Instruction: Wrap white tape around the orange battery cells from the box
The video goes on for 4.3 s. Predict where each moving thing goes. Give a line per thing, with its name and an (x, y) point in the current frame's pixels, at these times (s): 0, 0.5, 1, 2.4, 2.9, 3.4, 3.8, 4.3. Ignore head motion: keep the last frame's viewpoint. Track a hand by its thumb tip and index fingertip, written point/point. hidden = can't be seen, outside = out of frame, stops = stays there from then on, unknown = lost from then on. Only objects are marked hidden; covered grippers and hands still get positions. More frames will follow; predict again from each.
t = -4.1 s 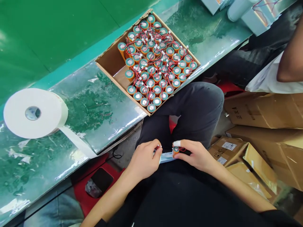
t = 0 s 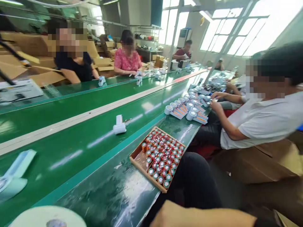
roll of white tape: outside (99, 198) (103, 198) (103, 195) (100, 197) (112, 193) (113, 188) (125, 197)
orange battery cell: (144, 148) (144, 148) (144, 148) (144, 148) (148, 153) (153, 160) (152, 166) (152, 172)
right hand: outside/(154, 225) (136, 159)/(142, 156) outside/(129, 222) (144, 218)/(150, 203) (143, 163)/(146, 154) (153, 154)/(151, 150) (149, 174)/(150, 164) (153, 174)/(147, 167)

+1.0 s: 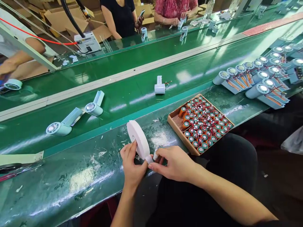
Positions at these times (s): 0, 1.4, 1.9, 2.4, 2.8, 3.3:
roll of white tape: (138, 139) (138, 137) (136, 138) (146, 138) (146, 135) (157, 146)
orange battery cell: (182, 112) (182, 112) (187, 118) (193, 124) (185, 130) (191, 136)
left hand: (149, 154)/(137, 141) (148, 150)/(138, 141) (146, 150)/(135, 138) (149, 152)/(145, 143) (150, 149)/(146, 140) (150, 158)/(162, 150)
right hand: (150, 167)/(158, 163) (174, 169)/(179, 159) (174, 124)/(179, 117) (199, 117)/(194, 113) (181, 136)/(183, 128) (195, 138)/(188, 129)

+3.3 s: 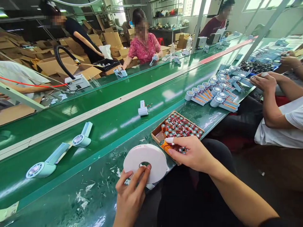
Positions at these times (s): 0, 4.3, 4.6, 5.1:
roll of white tape: (145, 165) (123, 175) (130, 171) (137, 161)
orange battery cell: (169, 149) (121, 120) stops
left hand: (140, 179)/(149, 169) (123, 201)/(124, 179) (131, 186)/(129, 174) (141, 182)/(135, 165)
right hand: (170, 151)/(164, 144) (183, 182)/(175, 179) (147, 199)/(147, 197) outside

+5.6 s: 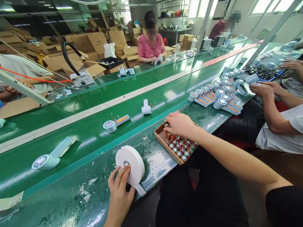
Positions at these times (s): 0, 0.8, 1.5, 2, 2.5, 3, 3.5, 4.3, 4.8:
roll of white tape: (130, 165) (145, 165) (156, 169) (166, 176) (130, 168) (132, 168) (131, 167) (129, 167) (121, 172)
orange battery cell: (167, 128) (177, 152) (178, 163) (187, 150) hidden hidden hidden hidden (182, 219)
left hand: (130, 178)/(130, 169) (135, 180)/(146, 170) (144, 183)/(155, 176) (170, 191)/(169, 179) (130, 185)/(133, 174) (130, 185)/(133, 173) (128, 187)/(132, 173) (130, 187)/(130, 172) (124, 192)/(123, 177)
right hand: (165, 127)/(169, 123) (174, 145)/(172, 144) (178, 164)/(174, 165) (191, 147)/(191, 135) (183, 176)/(179, 171) outside (142, 213)/(150, 212) outside/(153, 212) outside/(183, 217)

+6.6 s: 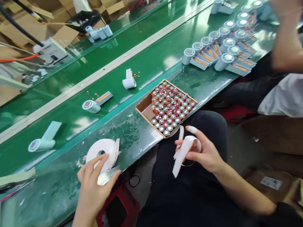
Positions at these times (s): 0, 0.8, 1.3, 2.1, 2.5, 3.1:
orange battery cell: (191, 146) (179, 164) (226, 165) (266, 162) (235, 146) (209, 142)
left hand: (129, 168)/(124, 156) (155, 151)/(156, 159) unknown
right hand: (189, 156)/(189, 129) (180, 176)/(171, 152) (231, 181)/(215, 153) (279, 168)/(261, 148) (235, 153)/(236, 137) (217, 144)/(217, 131)

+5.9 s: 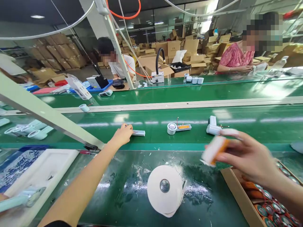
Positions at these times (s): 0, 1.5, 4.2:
orange battery cell: (218, 151) (135, 136) (300, 163)
light blue fan housing: (133, 132) (135, 136) (290, 151)
right hand: (204, 151)/(203, 132) (136, 142)/(137, 140) outside

